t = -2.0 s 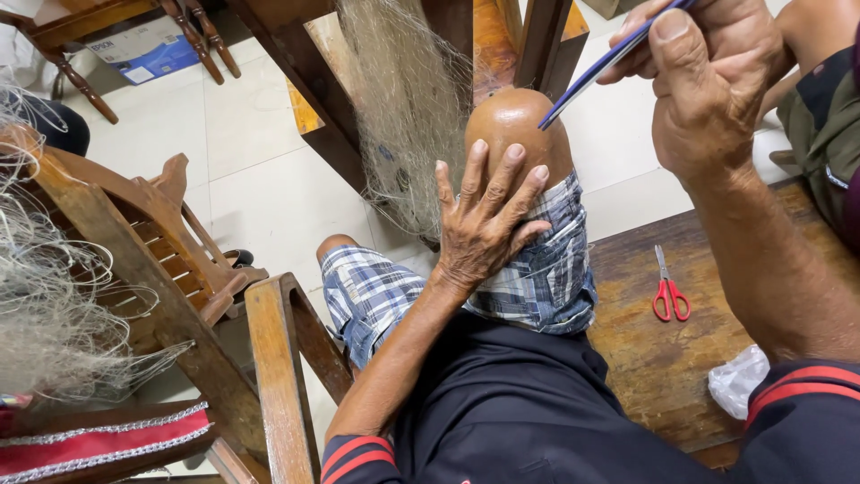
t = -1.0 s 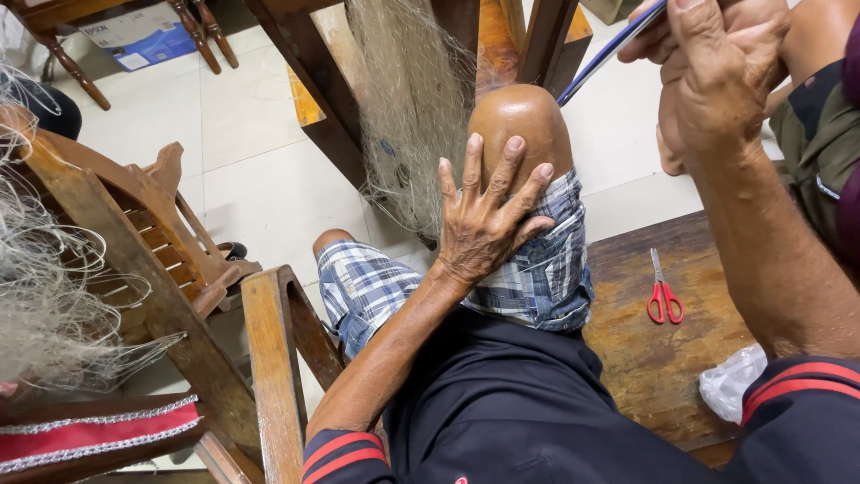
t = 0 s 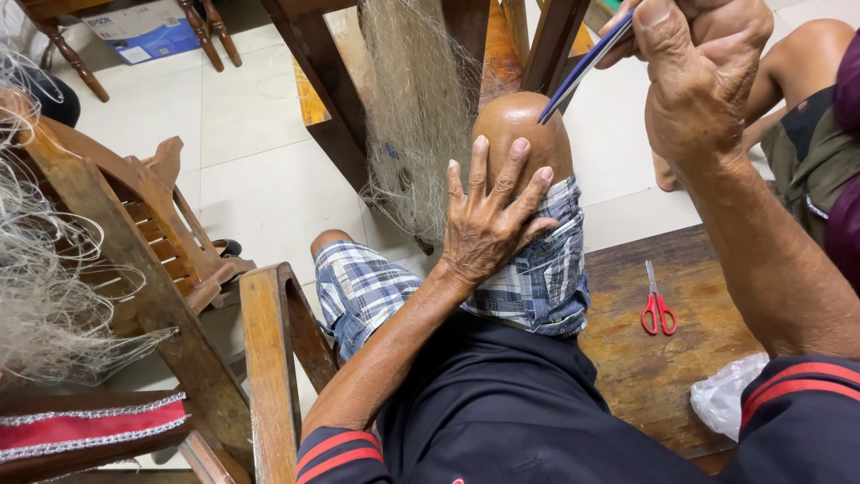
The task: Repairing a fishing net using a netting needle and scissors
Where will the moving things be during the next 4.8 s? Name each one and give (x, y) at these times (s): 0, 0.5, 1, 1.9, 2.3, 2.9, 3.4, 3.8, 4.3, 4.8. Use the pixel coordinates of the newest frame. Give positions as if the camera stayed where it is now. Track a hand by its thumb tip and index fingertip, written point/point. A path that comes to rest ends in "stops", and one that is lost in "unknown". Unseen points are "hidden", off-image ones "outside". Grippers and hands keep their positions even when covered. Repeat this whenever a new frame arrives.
blue netting needle: (597, 56) (586, 57) (589, 62) (591, 60) (594, 58) (597, 58) (639, 130) (590, 199) (554, 238) (533, 250)
left hand: (560, 223)/(549, 170) (562, 221)/(547, 170) (560, 223)/(551, 171) (570, 210)/(547, 159) (564, 208)/(552, 157) (561, 198)/(544, 157) (515, 228)/(468, 184) (502, 247)/(466, 222) (449, 255)/(426, 279) (421, 262)/(399, 287)
right hand: outside/(622, 17) (622, 5)/(612, 22) (621, 19)/(612, 25) (626, 22)/(614, 26) (630, 20)/(619, 25) (627, 16)/(619, 25) (665, 106)/(666, 101) (607, 171)/(604, 171) (562, 220)/(553, 223) (539, 230)/(530, 230)

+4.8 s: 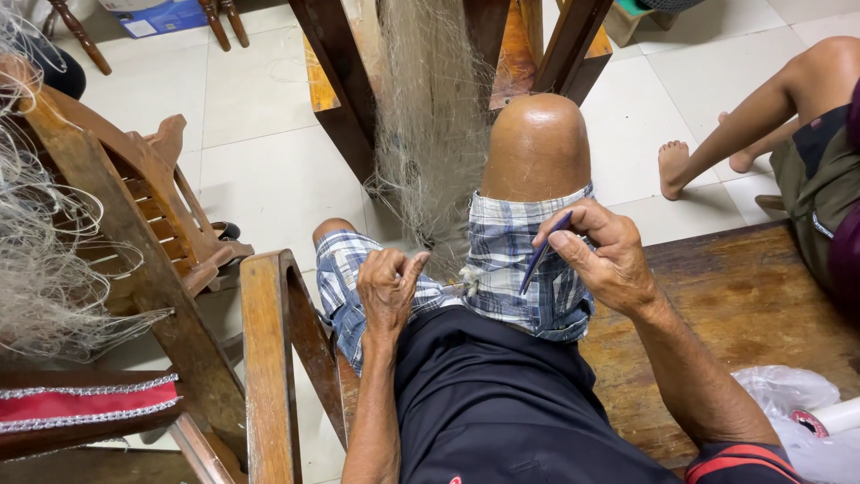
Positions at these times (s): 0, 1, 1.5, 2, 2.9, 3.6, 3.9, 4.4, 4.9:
blue netting needle: (544, 249) (556, 258) (519, 272) (479, 239) (459, 255) (437, 285) (415, 295) (366, 284) (398, 271)
translucent nylon fishing net: (430, 114) (430, 114) (430, 114) (430, 114) (430, 114) (430, 114) (430, 114) (442, 85) (442, 89)
left hand: (427, 254)/(403, 279) (544, 281)/(548, 250) (507, 277)/(521, 264) (468, 245)/(481, 231) (459, 260)/(465, 249) (440, 290)/(449, 273) (420, 302)/(428, 279) (373, 293)/(385, 279) (405, 280)/(415, 275)
right hand: (552, 229)/(542, 229) (551, 264)/(550, 257) (568, 140)/(582, 102) (533, 89)/(535, 98) (530, 96)/(526, 103) (560, 65)/(559, 82) (559, 79)/(561, 93) (559, 145)/(559, 136) (571, 160)/(570, 169)

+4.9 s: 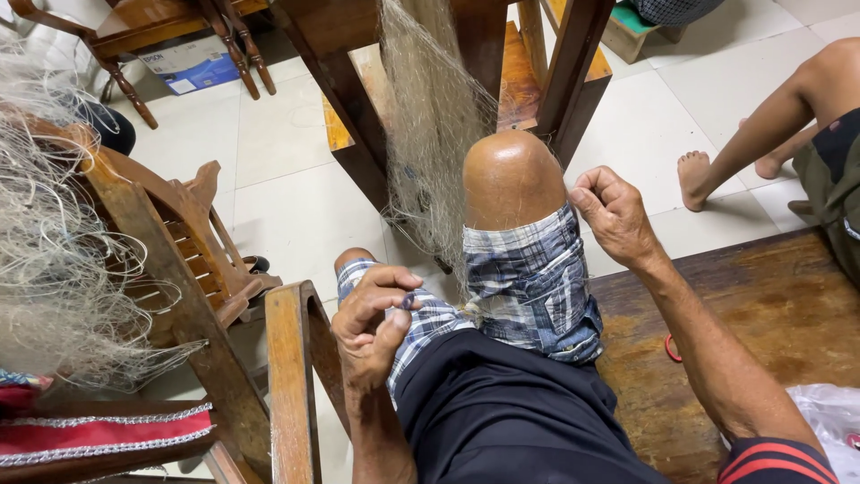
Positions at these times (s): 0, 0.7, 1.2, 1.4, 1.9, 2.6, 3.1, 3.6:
blue netting needle: (400, 304) (335, 317) (337, 292) (335, 299) (376, 337) (546, 405) stops
translucent nylon fishing net: (433, 134) (429, 137) (425, 142) (422, 145) (419, 145) (416, 144) (424, 152) (438, 151)
left hand: (407, 312)/(417, 306) (334, 324)/(350, 315) (336, 293)/(349, 287) (335, 299)/(348, 292) (379, 348)/(391, 339) (528, 402)/(531, 390) stops
right hand: (572, 186)/(572, 194) (583, 217)/(583, 230) (589, 213)/(593, 223) (582, 209)/(588, 218) (599, 228)/(616, 203) (543, 415)/(528, 388) (543, 411)/(527, 390) (537, 409)/(522, 390)

